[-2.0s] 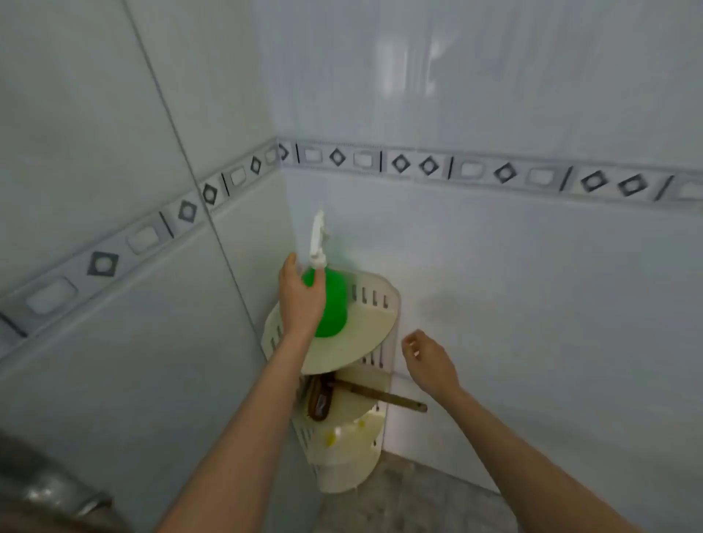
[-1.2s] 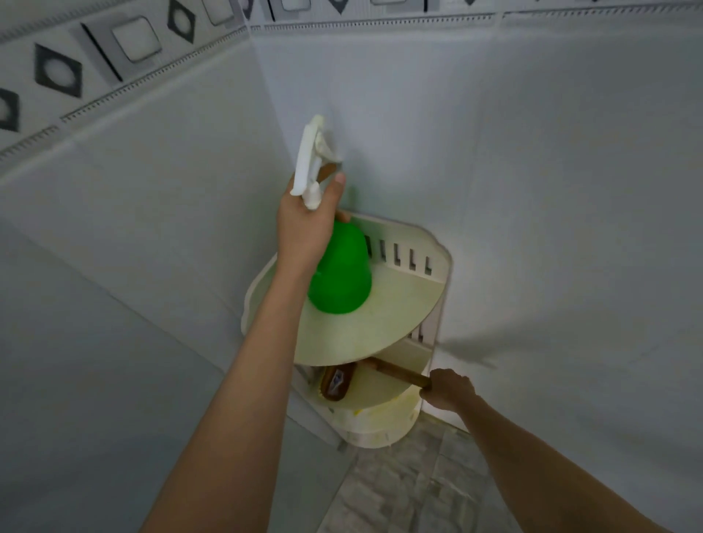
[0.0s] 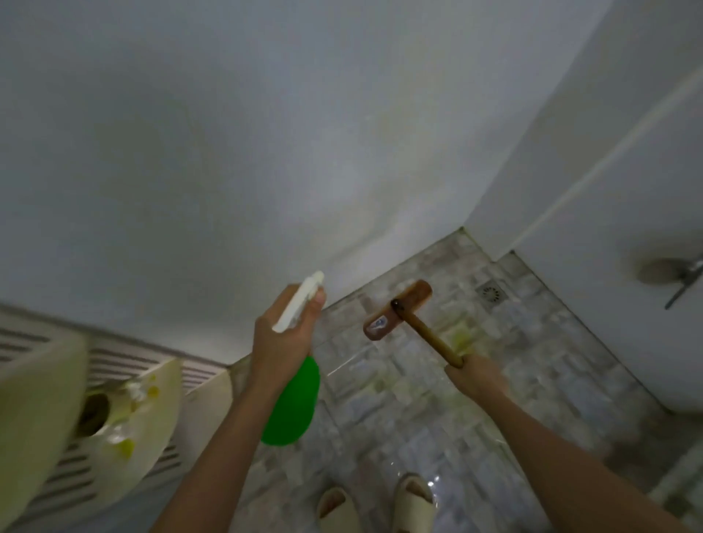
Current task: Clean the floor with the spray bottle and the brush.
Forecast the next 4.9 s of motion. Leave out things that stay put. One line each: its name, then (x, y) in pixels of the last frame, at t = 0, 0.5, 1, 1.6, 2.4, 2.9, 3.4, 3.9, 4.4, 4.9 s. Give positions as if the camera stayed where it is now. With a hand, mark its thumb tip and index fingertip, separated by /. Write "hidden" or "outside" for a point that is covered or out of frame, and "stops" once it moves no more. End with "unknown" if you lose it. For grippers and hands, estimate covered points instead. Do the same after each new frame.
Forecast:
green spray bottle: (293, 390) (395, 377) (386, 368) (384, 371) (407, 369) (401, 371) (394, 371) (391, 373) (392, 377) (395, 378)
wooden scrub brush with yellow bristles: (408, 315) (484, 327) (491, 329) (487, 351) (487, 352) stops
left hand: (321, 292)/(324, 297) (439, 336)/(436, 343) (438, 348)/(420, 356) (438, 350)/(421, 357) (436, 338)/(432, 351) (440, 339)/(434, 354) (443, 343)/(434, 356) stops
right hand: (448, 367)/(453, 376) (487, 367)/(488, 376) (496, 357)/(498, 356) (505, 363)/(506, 363) (504, 363)/(499, 358) (506, 365)/(505, 370) stops

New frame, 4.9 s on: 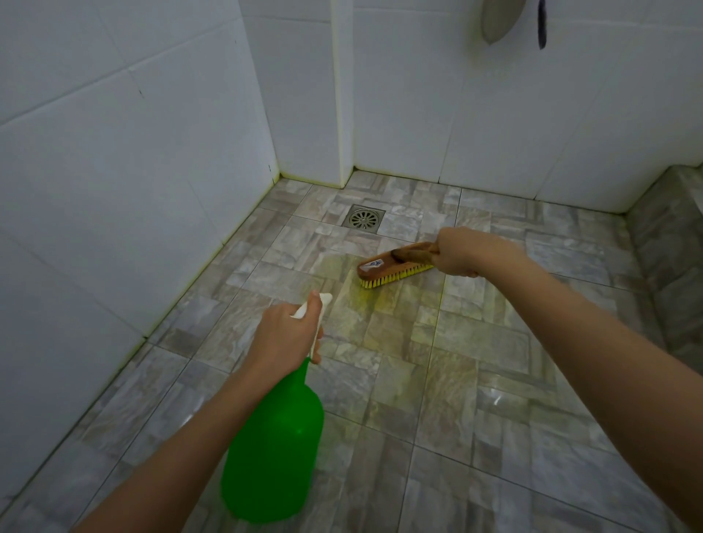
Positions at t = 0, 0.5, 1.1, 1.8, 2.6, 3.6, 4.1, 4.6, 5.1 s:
green spray bottle: (279, 429) (279, 427) (261, 427) (233, 467) (231, 465) (188, 408) (197, 386) outside outside
wooden scrub brush with yellow bristles: (401, 259) (401, 259) (370, 280) (371, 253) (350, 250) (297, 242) (308, 230) (324, 253) (323, 258)
left hand: (317, 287)/(322, 333) (313, 288)/(324, 332) (299, 288)/(316, 323) (283, 315)/(294, 358) (277, 316)/(285, 358) (221, 272)/(236, 311) (226, 264)/(240, 299) (201, 379)/(210, 430) (176, 470)/(188, 523)
right hand: (431, 253)/(445, 264) (437, 255)/(448, 267) (402, 271)/(393, 271) (403, 254)/(400, 259) (386, 267)/(382, 269) (329, 237)/(325, 242) (343, 232)/(338, 239) (357, 256)/(342, 249) (360, 261)/(370, 270)

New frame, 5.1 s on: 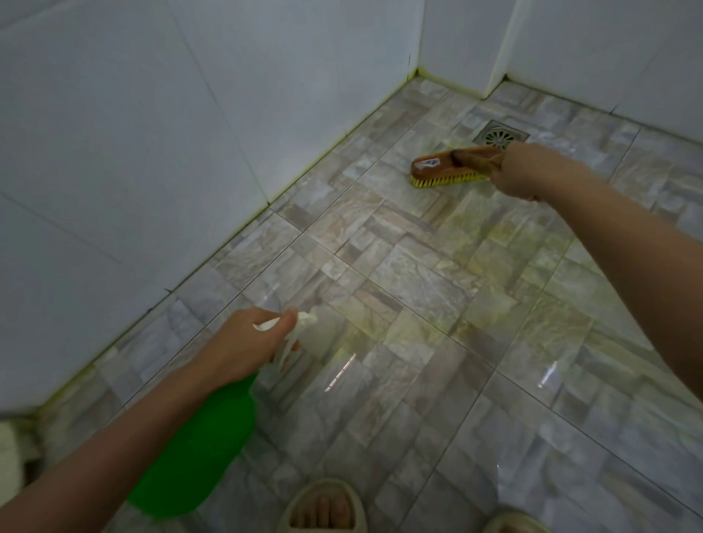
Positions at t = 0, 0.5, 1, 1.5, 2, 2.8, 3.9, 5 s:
green spray bottle: (209, 429) (285, 383) (365, 361) (429, 341) (496, 350) (469, 331) (389, 309) (362, 268)
wooden scrub brush with yellow bristles: (461, 162) (477, 165) (507, 178) (663, 223) outside outside (618, 187) (488, 200)
left hand: (299, 305)/(300, 347) (373, 273)/(369, 315) (459, 259)/(445, 306) (540, 254)/(524, 298) (637, 285)/(607, 326) (578, 241)/(550, 287) (480, 217)/(458, 257) (401, 155)/(411, 198)
right hand: (503, 174)/(512, 186) (513, 167)/(501, 162) (556, 186)/(555, 193) outside outside outside (661, 215)/(648, 209) (534, 208)/(497, 195)

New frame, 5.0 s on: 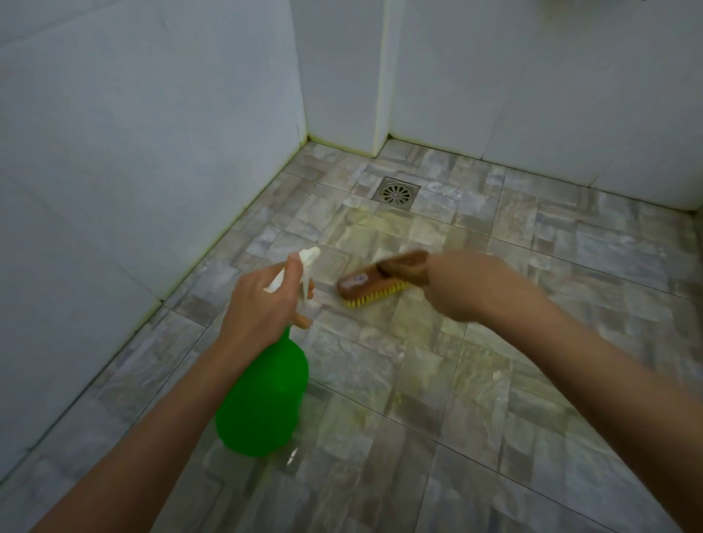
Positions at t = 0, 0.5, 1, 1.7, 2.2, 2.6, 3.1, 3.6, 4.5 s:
green spray bottle: (268, 380) (225, 342) (226, 322) (244, 304) (226, 312) (214, 311) (194, 314) (193, 335) (56, 509)
wooden scrub brush with yellow bristles: (390, 273) (313, 197) (324, 170) (374, 164) (385, 182) (329, 195) (298, 164) (300, 194) (246, 320)
left hand: (290, 247)/(312, 286) (212, 210)/(252, 235) (211, 204)/(257, 219) (226, 191)/(267, 205) (202, 195)/(249, 211) (183, 200)/(230, 215) (166, 210)/(213, 222) (166, 225)/(214, 238) outside/(69, 346)
right hand: (433, 276)/(398, 265) (353, 211)/(346, 211) (356, 189)/(339, 179) (399, 185)/(373, 154) (423, 184)/(412, 188) (355, 192)/(342, 188) (331, 167)/(324, 169) (336, 202)/(308, 191) (288, 291)/(275, 295)

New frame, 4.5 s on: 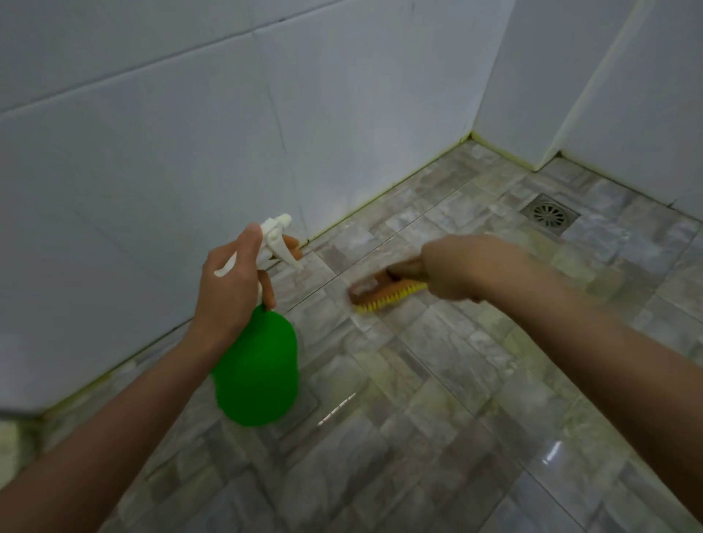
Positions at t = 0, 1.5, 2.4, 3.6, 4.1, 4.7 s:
green spray bottle: (259, 352) (198, 459) (361, 412) (438, 318) (453, 308) (495, 390)
wooden scrub brush with yellow bristles: (394, 277) (323, 374) (562, 420) (557, 257) (568, 204) outside
left hand: (252, 219)/(298, 243) (186, 311)/(238, 325) (390, 281)/(429, 309) (465, 213)/(493, 238) (477, 202)/(511, 226) (556, 275)/(581, 310)
right hand: (444, 265)/(424, 265) (394, 392)/(326, 360) (628, 470)/(572, 395) (595, 279)/(571, 263) (596, 247)/(573, 219) outside

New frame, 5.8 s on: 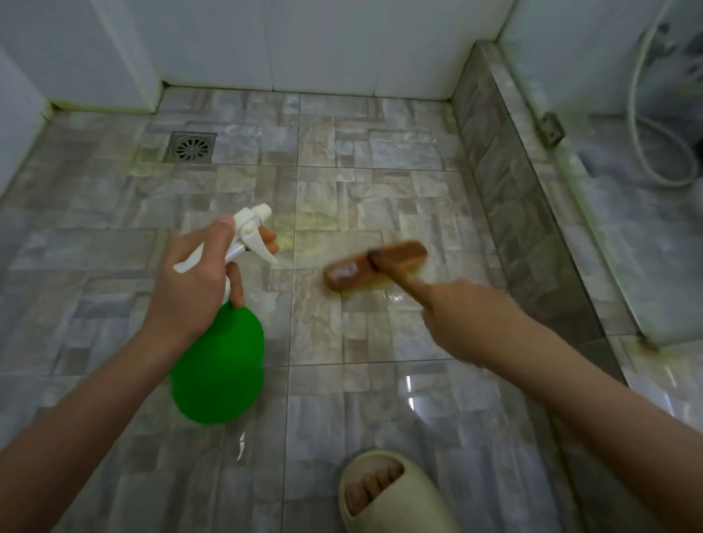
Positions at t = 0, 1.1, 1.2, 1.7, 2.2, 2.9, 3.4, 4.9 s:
green spray bottle: (221, 349) (343, 230) (338, 223) (323, 187) (313, 165) (242, 172) (141, 198) outside
wooden scrub brush with yellow bristles: (381, 263) (446, 164) (452, 162) (430, 133) (409, 79) (334, 80) (273, 123) (61, 117)
left hand: (226, 207)/(281, 243) (335, 98)/(378, 129) (333, 99)/(373, 132) (313, 80)/(346, 104) (285, 76)/(327, 87) (203, 66)/(241, 82) (79, 88)/(130, 96) outside
right hand: (431, 304)/(392, 255) (477, 201)/(451, 165) (480, 189)/(451, 149) (457, 156)/(432, 132) (432, 101)/(415, 81) (359, 111)/(342, 89) (291, 133)/(286, 122) (133, 144)/(79, 123)

